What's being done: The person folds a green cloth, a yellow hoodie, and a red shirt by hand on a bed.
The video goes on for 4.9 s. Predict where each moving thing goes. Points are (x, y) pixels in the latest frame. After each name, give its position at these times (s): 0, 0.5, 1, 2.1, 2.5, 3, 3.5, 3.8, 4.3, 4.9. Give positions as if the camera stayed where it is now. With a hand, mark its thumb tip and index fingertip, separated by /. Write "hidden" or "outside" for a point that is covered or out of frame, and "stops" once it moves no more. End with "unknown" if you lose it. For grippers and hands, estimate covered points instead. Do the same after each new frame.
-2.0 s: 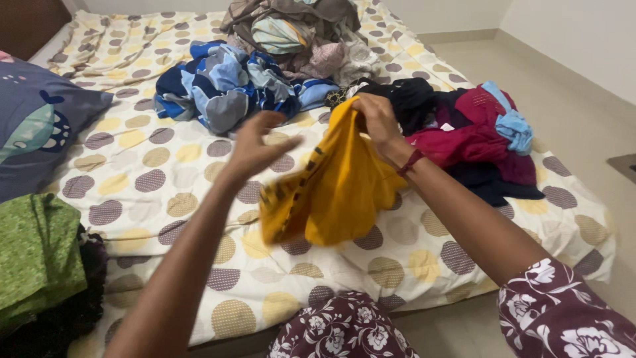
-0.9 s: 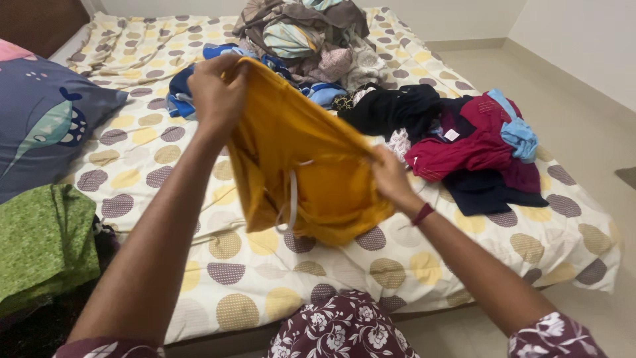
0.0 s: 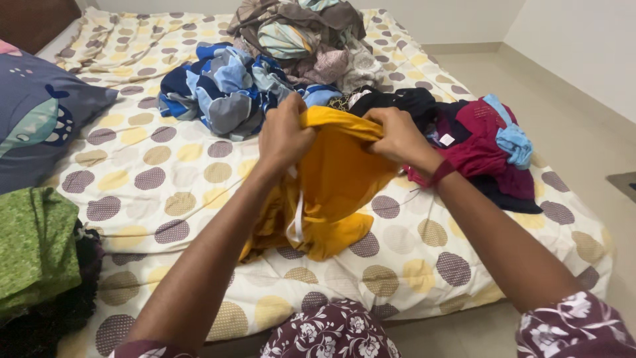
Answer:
yellow hoodie: (326, 184) (310, 180) (336, 156) (310, 159) (310, 151) (327, 179) (319, 184) (331, 187) (331, 193) (310, 178)
left hand: (310, 125)/(303, 109) (309, 164)/(295, 155) (304, 178)/(300, 166) (284, 65)/(316, 79) (280, 52)/(315, 69) (346, 130)/(311, 104) (316, 87)/(322, 89) (343, 127)/(326, 116) (333, 120)/(320, 126) (298, 73)/(295, 77)
right hand: (367, 150)/(362, 129) (414, 88)/(392, 98) (457, 31)/(441, 26) (366, 189)/(349, 175) (334, 165)/(335, 141) (337, 115)/(347, 96) (351, 105)/(339, 99) (343, 93)/(342, 92) (329, 101)/(335, 102) (327, 117)/(327, 114)

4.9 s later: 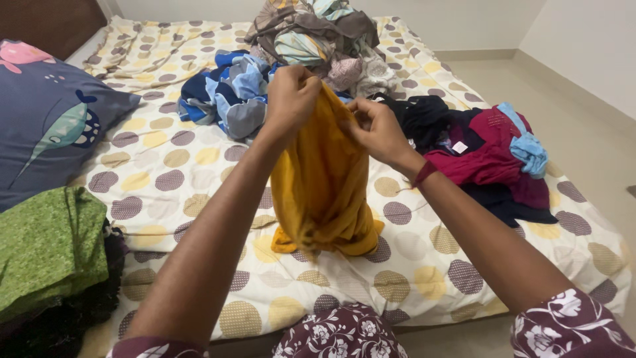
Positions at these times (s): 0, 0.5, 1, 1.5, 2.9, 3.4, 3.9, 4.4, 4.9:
yellow hoodie: (323, 179) (316, 159) (344, 156) (335, 166) (284, 26) (308, 177) (315, 200) (315, 235) (312, 236)
left hand: (313, 77)/(310, 82) (297, 67)/(292, 54) (257, 107)/(258, 90) (215, 78)/(216, 68) outside/(176, 8) (225, 209)/(223, 199) (231, 230)/(236, 222) (239, 268)/(251, 267) (266, 238)/(242, 199)
right hand: (341, 120)/(341, 118) (379, 160)/(380, 136) (463, 120)/(464, 102) (440, 150)/(437, 142) outside (424, 168)/(416, 172) (422, 225)/(422, 231) (432, 282)/(438, 287) (342, 183)/(342, 177)

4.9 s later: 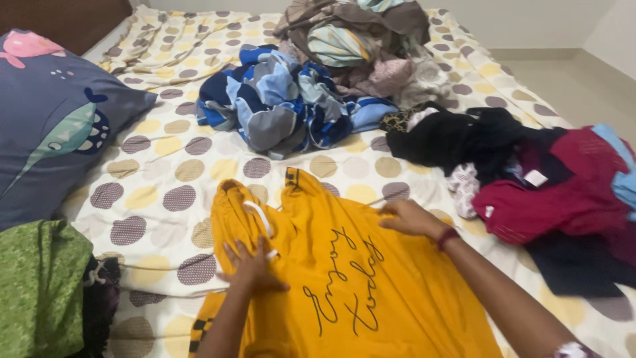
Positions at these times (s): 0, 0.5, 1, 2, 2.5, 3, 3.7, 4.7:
yellow hoodie: (343, 288) (329, 265) (340, 285) (341, 285) (342, 286) (343, 288) (345, 280) (344, 279)
left hand: (287, 288)/(260, 236) (289, 290)/(252, 239) stops
right hand: (382, 223)/(381, 213) (295, 178)/(298, 159) (309, 294)/(307, 290) (340, 130)/(341, 124) (341, 327)/(338, 324) (326, 256)/(321, 240) (365, 192)/(362, 182) (361, 217)/(361, 201)

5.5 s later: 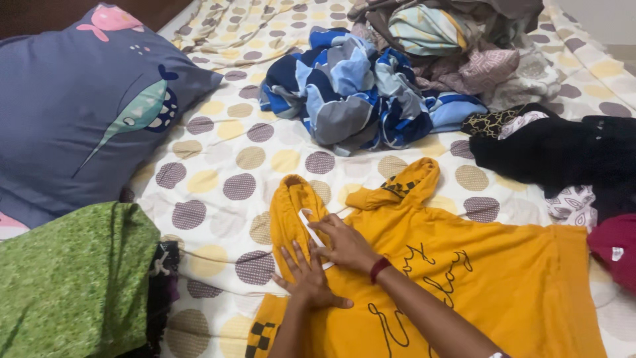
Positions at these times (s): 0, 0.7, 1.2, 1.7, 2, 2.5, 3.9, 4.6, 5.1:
yellow hoodie: (417, 293) (412, 289) (412, 295) (419, 300) (416, 304) (418, 307) (418, 315) (419, 308) (419, 307)
left hand: (350, 311)/(310, 250) (328, 265)/(329, 249) (345, 271)/(339, 261) (308, 237)/(306, 229) (323, 229)/(319, 205) (356, 232)/(366, 204) (351, 239)/(351, 234) (268, 284)/(265, 256) (319, 263)/(313, 259)
right hand: (320, 254)/(312, 227) (324, 205)/(323, 202) (401, 183)/(386, 195) (429, 193)/(419, 199) (370, 236)/(362, 235) (368, 214)/(362, 229) (375, 238)/(370, 230) (420, 226)/(429, 209) (367, 254)/(370, 249)

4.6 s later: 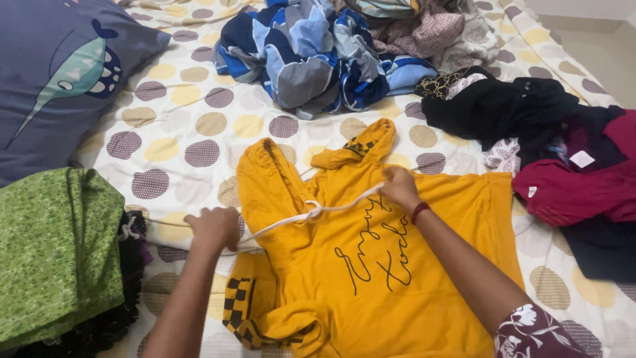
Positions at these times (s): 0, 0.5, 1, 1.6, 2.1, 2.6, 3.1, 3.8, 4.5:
left hand: (235, 248)/(231, 222) (285, 226)/(279, 222) (299, 188)/(301, 196) (303, 198)/(307, 185) (308, 195)/(301, 194) (306, 205)/(300, 200) (305, 199)/(294, 193) (297, 184)/(299, 185) (285, 191)/(279, 196)
right hand: (377, 186)/(384, 170) (329, 213)/(332, 208) (328, 195)/(323, 201) (317, 189)/(310, 191) (316, 198)/(311, 200) (316, 186)/(311, 188) (311, 202)/(309, 198) (310, 196)/(314, 190) (325, 213)/(335, 209)

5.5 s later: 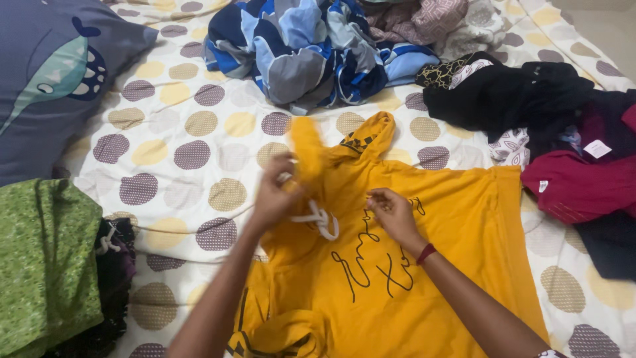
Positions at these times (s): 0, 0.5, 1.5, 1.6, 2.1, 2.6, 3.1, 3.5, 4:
yellow hoodie: (383, 259) (391, 259) (394, 247) (392, 247) (393, 253) (397, 264) (389, 255) (387, 250) (378, 217)
left hand: (308, 188)/(303, 168) (316, 226)/(309, 212) (305, 207)/(308, 212) (304, 207)/(308, 212) (315, 191)/(302, 186) (346, 175)/(344, 174) (326, 170)/(313, 164) (326, 176)/(313, 166) (288, 127)/(280, 123)
right hand: (370, 202)/(368, 194) (428, 186)/(403, 193) (343, 150)/(336, 143) (360, 128)/(353, 117) (511, 62)/(486, 63) (514, 289)/(454, 295) (402, 287)/(392, 268) (484, 173)/(471, 158) (474, 122)/(471, 117)

